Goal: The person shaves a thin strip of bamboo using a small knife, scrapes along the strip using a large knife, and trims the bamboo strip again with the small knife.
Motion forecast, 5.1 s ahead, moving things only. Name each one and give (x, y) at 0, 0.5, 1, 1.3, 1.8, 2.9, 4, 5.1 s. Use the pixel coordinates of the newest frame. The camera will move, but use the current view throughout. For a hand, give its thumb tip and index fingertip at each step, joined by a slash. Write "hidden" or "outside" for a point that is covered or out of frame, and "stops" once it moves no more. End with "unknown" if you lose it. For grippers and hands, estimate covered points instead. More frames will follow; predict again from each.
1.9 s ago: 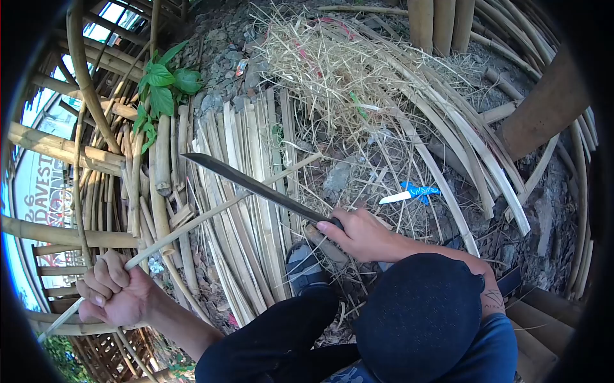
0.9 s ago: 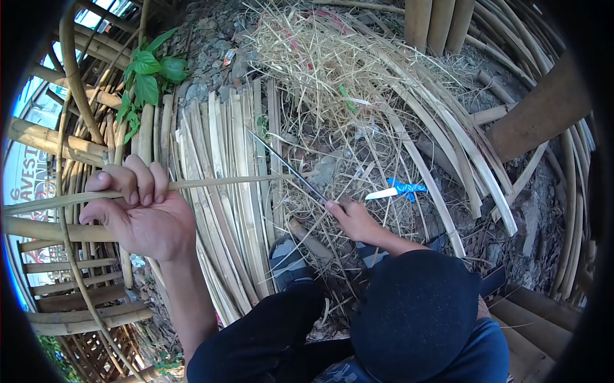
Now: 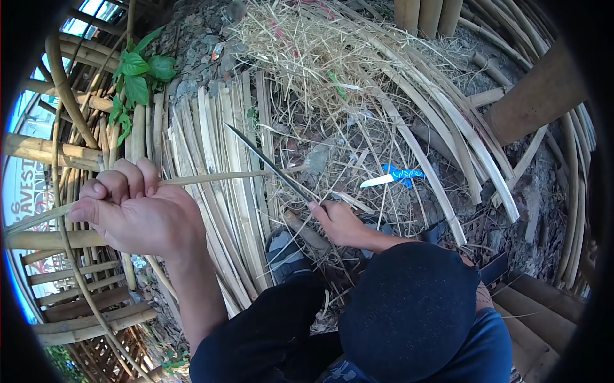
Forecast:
thin bamboo strip: (175, 182) (171, 184) (153, 202) (151, 207) (141, 204) (98, 246) (68, 166) (107, 181)
large black machete: (281, 174) (304, 173) (278, 163) (279, 154) (279, 144) (332, 142) (338, 153) (338, 153)
left hand: (67, 219)/(104, 190) (77, 212)/(108, 191) (53, 244)/(68, 244) (53, 244)/(69, 259) (45, 259)/(62, 272) (38, 271)/(47, 275) (97, 210)/(111, 183) (117, 192)/(127, 176)
right hand: (315, 200)/(329, 219) (318, 191)/(327, 215) (313, 196)/(328, 209) (320, 189)/(336, 194) (316, 184)/(329, 192) (353, 171)/(371, 177) (308, 231)/(312, 244) (307, 218)/(319, 213)

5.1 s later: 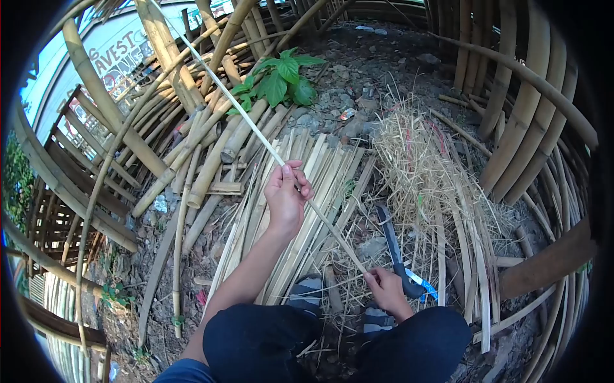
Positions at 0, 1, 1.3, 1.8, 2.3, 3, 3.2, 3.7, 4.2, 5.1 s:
thin bamboo strip: (269, 146) (415, 90) (426, 87) (443, 107) (441, 141) (382, 181) (386, 187) (385, 185) (402, 196) (409, 215)
small blue-handled knife: (421, 282) (421, 282) (421, 282) (421, 282) (421, 282) (417, 277) (421, 283) (441, 274) (403, 241) (404, 244)
left hand: (286, 164)/(299, 163) (329, 215)/(330, 204) (318, 224)/(317, 206) (319, 232)/(323, 219) (326, 234)/(327, 227) (306, 254)/(311, 260) (309, 257)/(315, 264) (308, 257)/(313, 264) (318, 261)/(323, 269) (319, 265)/(321, 269)
right hand: (367, 274)/(373, 276) (408, 113)/(401, 120) (410, 123)/(403, 132) (418, 148)/(413, 156) (424, 165)/(423, 173) (421, 276)/(425, 273) (424, 284)/(427, 282) (440, 272)/(444, 271) (401, 246)/(402, 240) (407, 246)/(409, 253)

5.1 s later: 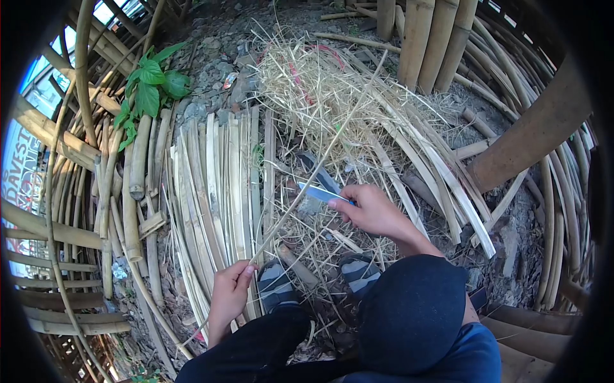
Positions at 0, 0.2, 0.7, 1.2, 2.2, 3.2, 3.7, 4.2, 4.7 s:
thin bamboo strip: (324, 158) (336, 162) (335, 153) (297, 140) (320, 150) (316, 150) (319, 152) (310, 159) (300, 162)
small blue-handled knife: (332, 198) (336, 191) (380, 151) (340, 182) (337, 151) (310, 194) (313, 186) (294, 223) (292, 227)
left hand: (252, 269)/(257, 270) (255, 269)/(258, 270) (253, 268)/(259, 274) (248, 264)/(261, 276) (260, 274)/(270, 291) (260, 271)/(271, 288) (262, 269)/(272, 287) (261, 266)/(271, 283) (259, 261)/(271, 276)
right hand: (337, 198)/(345, 204) (335, 198)/(341, 209) (376, 158)/(374, 171) (343, 182)/(335, 191) (343, 151)/(339, 160) (317, 195)/(322, 199) (324, 181)/(328, 190) (302, 217)/(308, 223) (294, 232)/(299, 236)

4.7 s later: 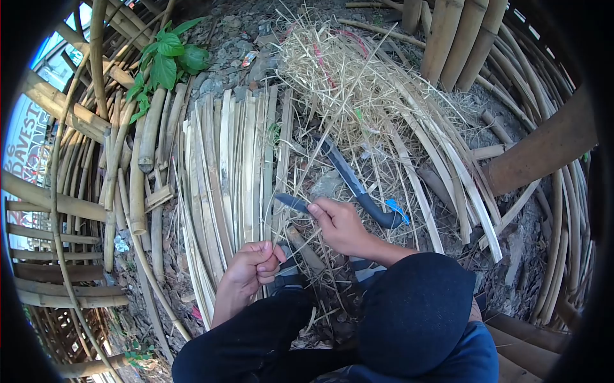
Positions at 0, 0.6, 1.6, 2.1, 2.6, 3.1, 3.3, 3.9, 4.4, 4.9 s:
thin bamboo strip: (321, 142) (166, 109) (182, 290) (203, 226) (232, 213) (246, 210) (249, 214) stops
small blue-handled knife: (307, 208) (302, 182) (352, 92) (263, 174) (262, 205) (257, 220) (263, 207) (268, 201) (269, 214) (267, 218)
left hand: (270, 241)/(281, 257) (179, 155)/(204, 151) (178, 310)/(193, 294) (213, 183)/(237, 175) (226, 211)/(247, 188) (233, 224)/(249, 204) (228, 213)/(252, 206) (242, 237)/(249, 213) (249, 240)/(254, 221) (250, 224)/(261, 215)
right hand: (310, 213)/(314, 218) (268, 204)/(272, 176) (347, 89)/(344, 71) (277, 173)/(270, 177) (263, 216)/(274, 221) (257, 226)/(270, 246) (261, 214)/(270, 236) (265, 204)/(276, 226) (269, 214)/(285, 235) (268, 218)/(285, 241)

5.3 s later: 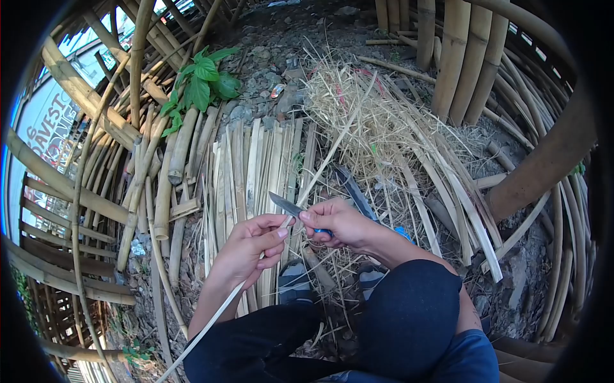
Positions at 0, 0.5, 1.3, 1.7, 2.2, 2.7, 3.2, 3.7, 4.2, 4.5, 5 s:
thin bamboo strip: (287, 222) (286, 221) (301, 221) (308, 221) (280, 218) (286, 222) (289, 223) (288, 226) (292, 227) (290, 232) (289, 227)
small blue-handled knife: (301, 214) (326, 188) (358, 164) (379, 148) (418, 139) (287, 228) (290, 230) (300, 221) (295, 228) (292, 231) (302, 217)
left hand: (285, 229)/(292, 222) (278, 240)/(287, 228) unknown
right hand: (302, 213)/(311, 233) (325, 190)/(331, 210) (358, 163)/(363, 180) (383, 144)/(387, 158) (414, 137)/(410, 148) (289, 227)/(298, 251) (291, 228)/(304, 252) (301, 218)/(312, 242) (298, 219)/(312, 246) (294, 228)/(306, 252) (307, 211)/(315, 235)

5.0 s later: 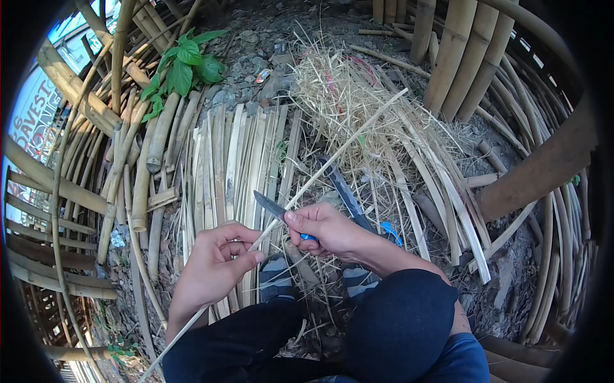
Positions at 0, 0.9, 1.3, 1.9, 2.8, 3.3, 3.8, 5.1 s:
thin bamboo strip: (271, 228) (276, 219) (262, 224) (269, 224) (266, 230) (264, 234) (276, 220) (150, 275)
small blue-handled knife: (285, 215) (361, 153) (270, 232) (288, 208) (292, 215) (299, 204) (326, 178) (421, 95)
left hand: (264, 255)/(261, 243) (249, 266)/(249, 252) (252, 247)/(255, 236) (260, 251)/(261, 241) (260, 261)/(262, 242) (261, 275)/(264, 240) (260, 275)/(262, 243) (123, 315)/(132, 309)
right hand: (291, 209)/(300, 236) (357, 149)/(359, 170) (275, 227)/(291, 254) (290, 204)/(299, 235) (293, 213)/(306, 241) (302, 201)/(313, 231) (327, 171)/(333, 197) (384, 111)/(396, 96)

